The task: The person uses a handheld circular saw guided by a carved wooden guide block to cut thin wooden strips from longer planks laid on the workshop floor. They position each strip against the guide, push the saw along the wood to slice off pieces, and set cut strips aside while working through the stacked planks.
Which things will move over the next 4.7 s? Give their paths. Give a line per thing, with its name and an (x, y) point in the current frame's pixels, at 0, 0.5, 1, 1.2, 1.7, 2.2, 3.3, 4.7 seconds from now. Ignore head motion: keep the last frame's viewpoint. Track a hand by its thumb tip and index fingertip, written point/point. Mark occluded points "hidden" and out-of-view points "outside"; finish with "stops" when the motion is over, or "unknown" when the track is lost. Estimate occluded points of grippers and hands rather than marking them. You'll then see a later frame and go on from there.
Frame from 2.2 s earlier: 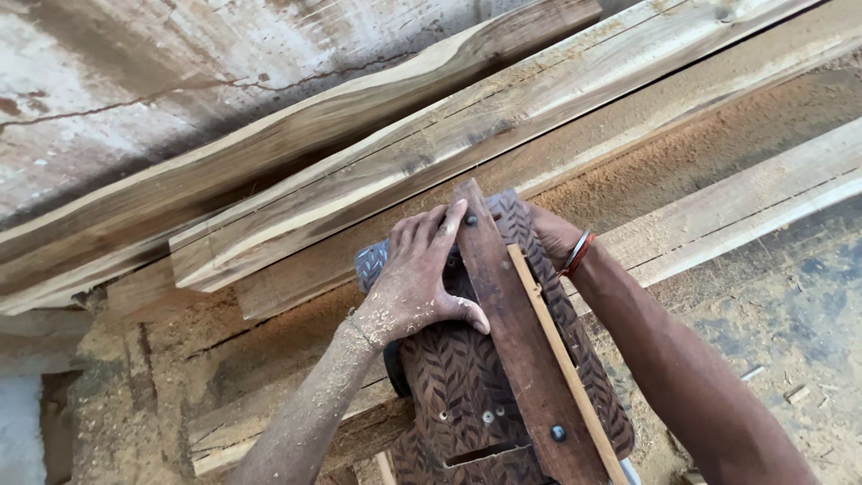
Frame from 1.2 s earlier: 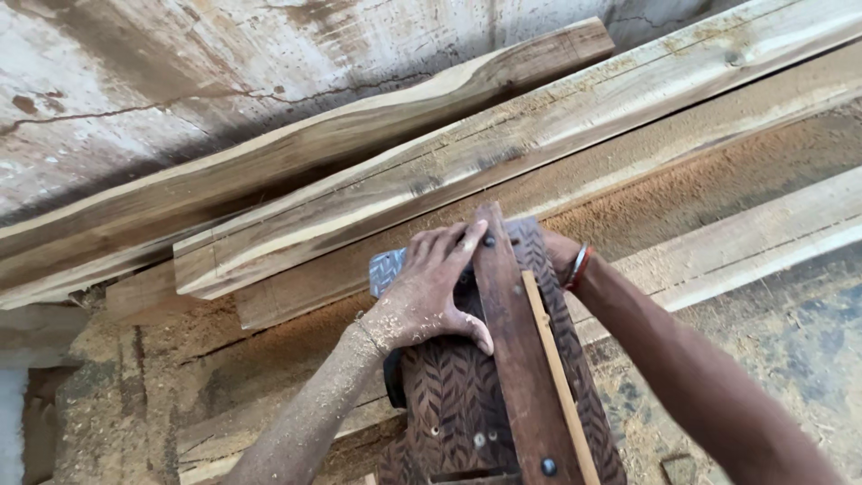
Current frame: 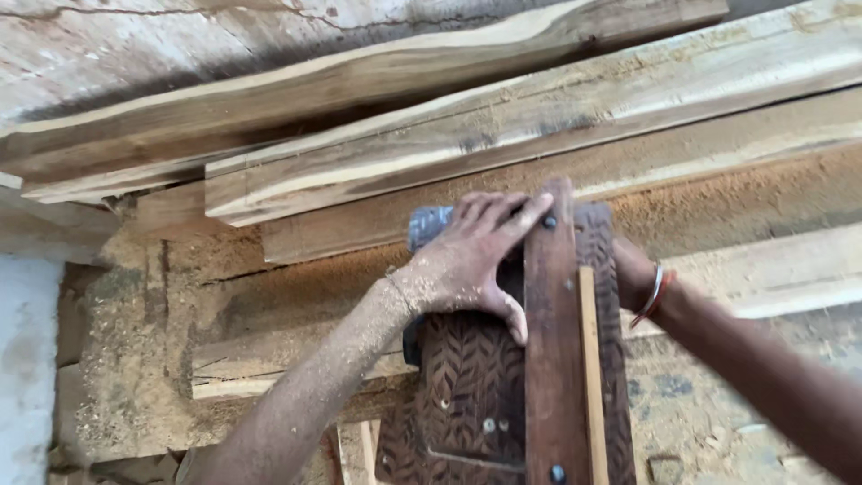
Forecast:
circular saw with patterned wooden guide plate: (519, 357) (511, 336) (505, 333) (501, 329) (496, 333) (498, 328) (502, 315) (505, 320)
thin wooden strip: (593, 377) (593, 357) (583, 341) (573, 337) (564, 337) (572, 331) (579, 318) (595, 323)
left hand: (521, 349)/(545, 195) (523, 311)/(539, 171) (515, 300)/(535, 164) (507, 299)/(521, 164) (497, 304)/(505, 168) (501, 290)/(508, 166) (509, 292)/(503, 167) (517, 287)/(502, 165)
right hand: (579, 250)/(553, 240) (599, 455)/(600, 454) (549, 428)/(550, 414) (551, 427)/(542, 418) (558, 423)/(537, 417) (559, 422)/(553, 410) (571, 400)/(559, 378) (626, 453)/(613, 421)

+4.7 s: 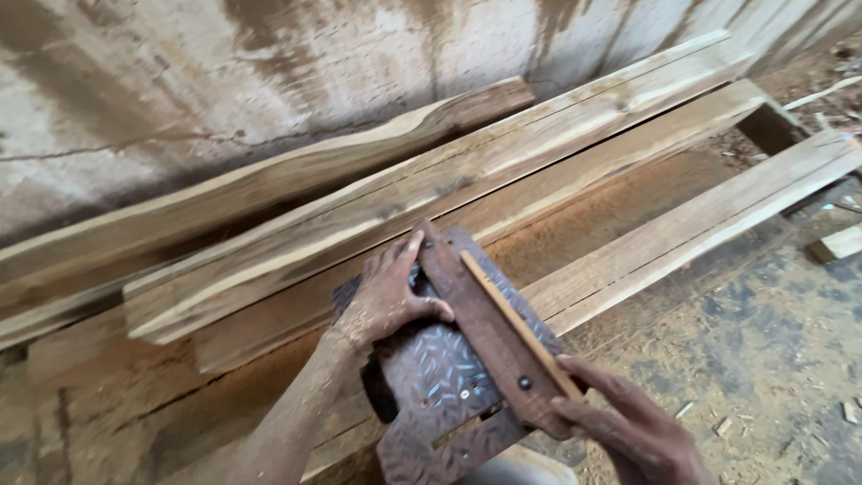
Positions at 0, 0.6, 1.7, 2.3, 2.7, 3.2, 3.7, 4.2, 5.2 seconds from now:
circular saw with patterned wooden guide plate: (451, 357) (452, 362) (466, 357) (448, 323) (453, 342) (443, 361) (445, 368) (438, 382) (361, 403)
thin wooden strip: (520, 326) (516, 316) (655, 322) outside hidden hidden hidden hidden hidden
left hand: (453, 323)/(414, 228) (454, 325)/(417, 227) (454, 326)/(415, 231) (450, 321)/(417, 236) (445, 324)/(414, 246) (432, 320)/(437, 248) (454, 289)/(450, 252) (448, 281)/(433, 244) (387, 275)/(375, 247)
right hand: (577, 426)/(557, 399) (566, 406)/(568, 371) (739, 306)/(735, 303) outside (412, 18)/(417, 39) (489, 279)/(472, 277) (487, 285)/(468, 286) (471, 290)/(450, 290) (386, 313)/(385, 295)

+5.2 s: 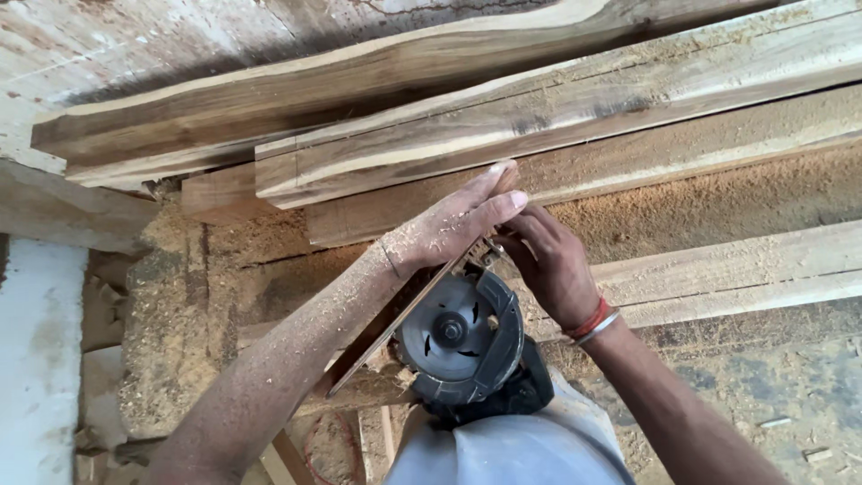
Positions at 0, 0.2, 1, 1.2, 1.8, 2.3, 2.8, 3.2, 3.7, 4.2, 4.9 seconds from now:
circular saw with patterned wooden guide plate: (451, 321) (446, 319) (452, 305) (452, 305) (455, 312) (459, 317) (454, 328) (450, 328) (449, 331) (477, 302) (465, 285)
left hand: (516, 200)/(503, 161) (512, 199)/(505, 163) (514, 178)/(533, 177) (502, 189)/(530, 164) (504, 182)/(506, 153) (509, 184)/(510, 156) (502, 182)/(506, 162) (505, 187)/(506, 170) (503, 186)/(505, 172) (494, 208)/(515, 159) (385, 322)/(384, 266)
right hand: (497, 239)/(501, 220) (491, 233)/(502, 215) (497, 210)/(511, 199) (489, 224)/(509, 203) (497, 210)/(506, 205) (507, 219)/(507, 205) (512, 233)/(518, 232) (514, 240)/(515, 238) (508, 240)/(516, 242) (555, 222)/(532, 215) (596, 316)/(579, 303)

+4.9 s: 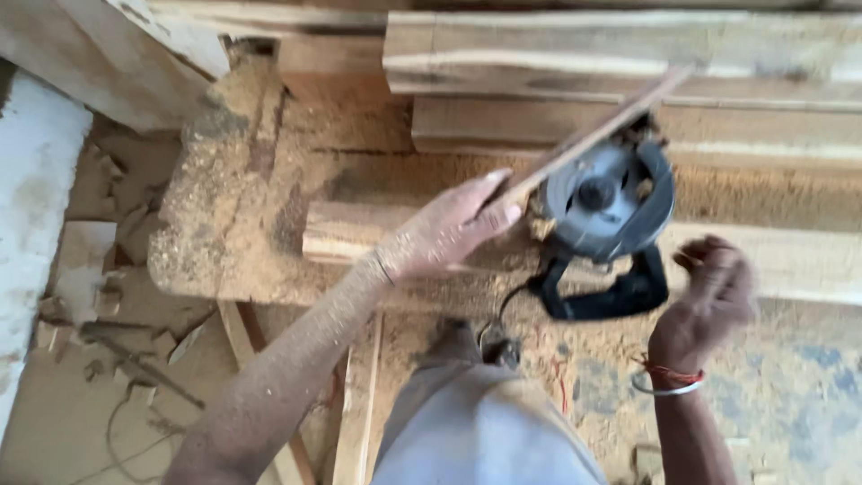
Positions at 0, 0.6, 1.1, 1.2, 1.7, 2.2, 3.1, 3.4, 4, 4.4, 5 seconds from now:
circular saw with patterned wooden guide plate: (595, 195) (604, 196) (614, 206) (615, 206) (616, 208) (618, 212) (614, 214) (617, 212) (619, 206) (600, 188) (698, 265)
left hand: (510, 210)/(497, 168) (492, 237)/(505, 179) (508, 251)/(521, 193) (509, 252)/(521, 195) (509, 252)/(523, 201) (506, 264)/(515, 203) (503, 272)/(520, 212) (503, 266)/(518, 204) (493, 250)/(510, 183) (506, 242)/(502, 207) (614, 340)/(631, 301)
right hand: (721, 253)/(690, 246) (503, 236)/(505, 228) (522, 240)/(522, 246) (523, 240)/(522, 246) (524, 244)/(520, 244) (524, 254)/(525, 255) (527, 256)/(521, 256) (542, 293)/(529, 286) (654, 285)/(640, 288) (659, 248)/(638, 261) (710, 315)/(705, 327)

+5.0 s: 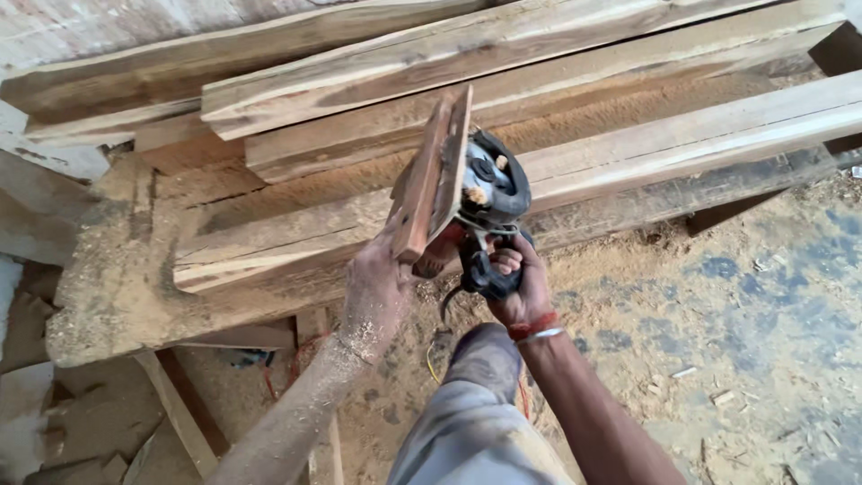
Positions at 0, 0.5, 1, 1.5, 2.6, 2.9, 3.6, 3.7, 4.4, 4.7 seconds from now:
circular saw with patterned wooden guide plate: (465, 189) (515, 180) (551, 167) (609, 119) (598, 131) (602, 132) (596, 139) (593, 140) (592, 144) (587, 151)
left hand: (411, 259)/(409, 224) (508, 210)/(494, 182) (587, 167)/(564, 153) (614, 145)/(591, 136) (630, 150)/(582, 140) (627, 153)/(576, 145) (640, 152)/(590, 139) (639, 155)/(586, 142) (670, 129)/(587, 153) (673, 129)/(589, 156)
right hand: (515, 232)/(510, 240) (564, 223)/(571, 229) (598, 210)/(591, 214) (658, 128)/(650, 162) (647, 123)/(651, 159) (640, 118)/(641, 158) (643, 145)/(638, 168) (644, 144)/(639, 170) (644, 143)/(645, 163) (630, 157)/(635, 171)

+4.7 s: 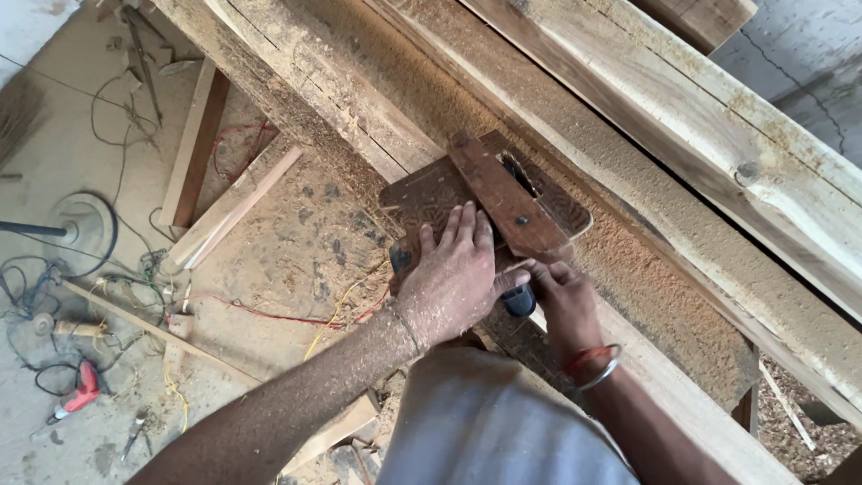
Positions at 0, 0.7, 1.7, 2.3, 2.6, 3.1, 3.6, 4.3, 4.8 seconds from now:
circular saw with patterned wooden guide plate: (490, 210) (483, 214) (469, 216) (473, 210) (476, 213) (481, 207) (475, 209) (476, 214) (476, 222)
left hand: (530, 279)/(473, 213) (478, 291)/(464, 216) (456, 287)/(455, 216) (490, 278)/(450, 215) (499, 286)/(453, 214) (509, 273)/(468, 197) (515, 276)/(473, 199) (498, 264)/(465, 222) (441, 287)/(440, 242)
right hand: (533, 262)/(523, 276) (529, 281)/(516, 277) (503, 279)/(496, 283) (508, 277)/(500, 276) (513, 281)/(515, 273) (521, 250)/(551, 224) (523, 232)/(530, 224) (550, 250)/(576, 222) (480, 283)/(487, 278)

